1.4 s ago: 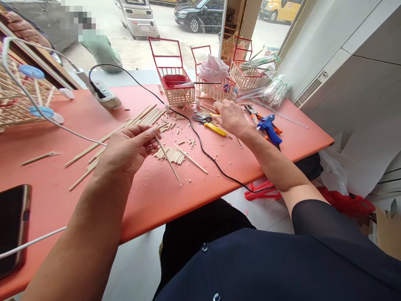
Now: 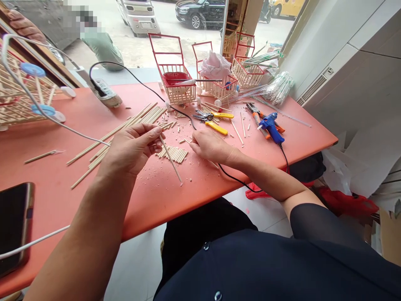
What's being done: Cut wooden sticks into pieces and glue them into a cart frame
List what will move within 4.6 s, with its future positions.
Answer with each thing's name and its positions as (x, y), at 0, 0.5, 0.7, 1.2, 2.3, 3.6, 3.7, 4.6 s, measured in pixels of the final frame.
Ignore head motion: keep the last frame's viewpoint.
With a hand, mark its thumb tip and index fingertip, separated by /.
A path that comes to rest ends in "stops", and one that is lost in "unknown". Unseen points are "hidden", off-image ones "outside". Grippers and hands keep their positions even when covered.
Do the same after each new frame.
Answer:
straight wooden stick: (203, 155) (193, 157) stops
blue hot glue gun: (270, 125) (269, 123) (269, 122) (283, 116) (209, 108) stops
left hand: (163, 131)/(160, 130) (168, 131)/(161, 131) (168, 131)/(161, 131) (173, 133)/(166, 133) (170, 130)/(164, 131) (173, 131)/(165, 133) (172, 132)/(165, 133) (165, 133)/(166, 132)
right hand: (191, 142)/(194, 145) (243, 120)/(246, 114) (266, 130)/(273, 124) (283, 122)/(278, 122) (220, 112)/(213, 138) (215, 115)/(217, 137) (215, 115)/(218, 137) (214, 116)/(220, 135)

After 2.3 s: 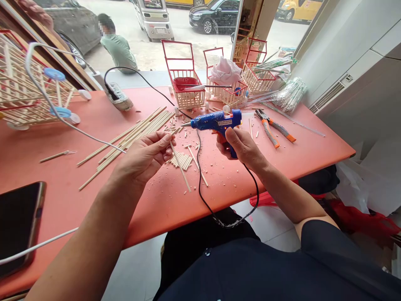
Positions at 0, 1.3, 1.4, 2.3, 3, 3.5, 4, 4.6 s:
right hand: (230, 123)/(221, 146) (224, 125)/(225, 146) (224, 125)/(226, 146) (222, 126)/(227, 144) (222, 127)/(227, 143) (222, 130)/(227, 144) (220, 132)/(228, 147) (218, 133)/(225, 147)

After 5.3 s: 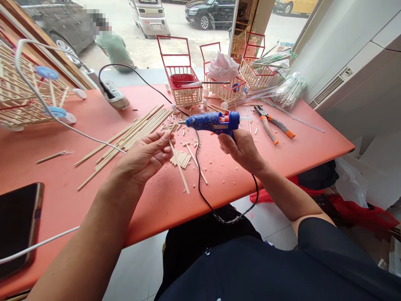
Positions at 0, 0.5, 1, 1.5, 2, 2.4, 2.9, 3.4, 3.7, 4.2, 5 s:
blue hot glue gun: (216, 123) (217, 122) (213, 119) (210, 116) (208, 113) (204, 116) (200, 120) (214, 120) (272, 116) (279, 128) (280, 130)
left hand: (175, 133)/(171, 135) (174, 136)/(171, 136) (174, 138)/(174, 134) (175, 136)/(178, 135) (181, 128)/(173, 132) (181, 126)/(173, 131) (181, 124)/(171, 130) (174, 119)/(165, 127) (167, 123)/(162, 127) (170, 126)/(164, 129) (175, 128)/(169, 133)
right hand: (214, 130)/(224, 144) (216, 133)/(224, 144) (211, 132)/(212, 134) (208, 130)/(212, 129) (206, 128)/(215, 131) (202, 134)/(208, 126) (200, 139)/(204, 125) (214, 133)/(220, 125) (265, 126)/(273, 118) (276, 135)/(283, 131) (198, 158)/(199, 159)

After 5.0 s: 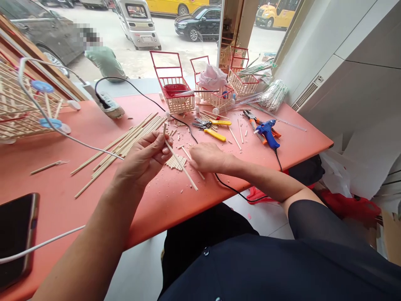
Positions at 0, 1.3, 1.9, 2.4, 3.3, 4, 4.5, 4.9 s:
straight wooden stick: (193, 163) (201, 145) stops
left hand: (170, 132)/(164, 138) (181, 138)/(172, 144) stops
right hand: (192, 160)/(194, 161) (194, 146)/(201, 148) (194, 146)/(200, 149) (193, 147)/(200, 149) (193, 146)/(200, 149) (193, 147)/(201, 150) stops

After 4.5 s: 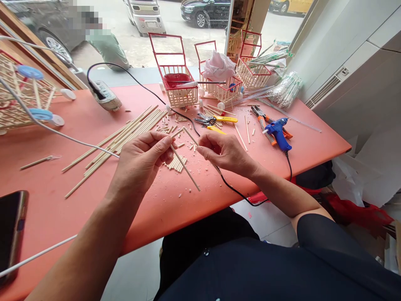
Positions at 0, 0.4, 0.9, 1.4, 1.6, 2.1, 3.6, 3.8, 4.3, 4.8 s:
wooden stick with short glued crosspiece: (185, 167) (183, 167) (178, 169) (178, 170) (177, 171) stops

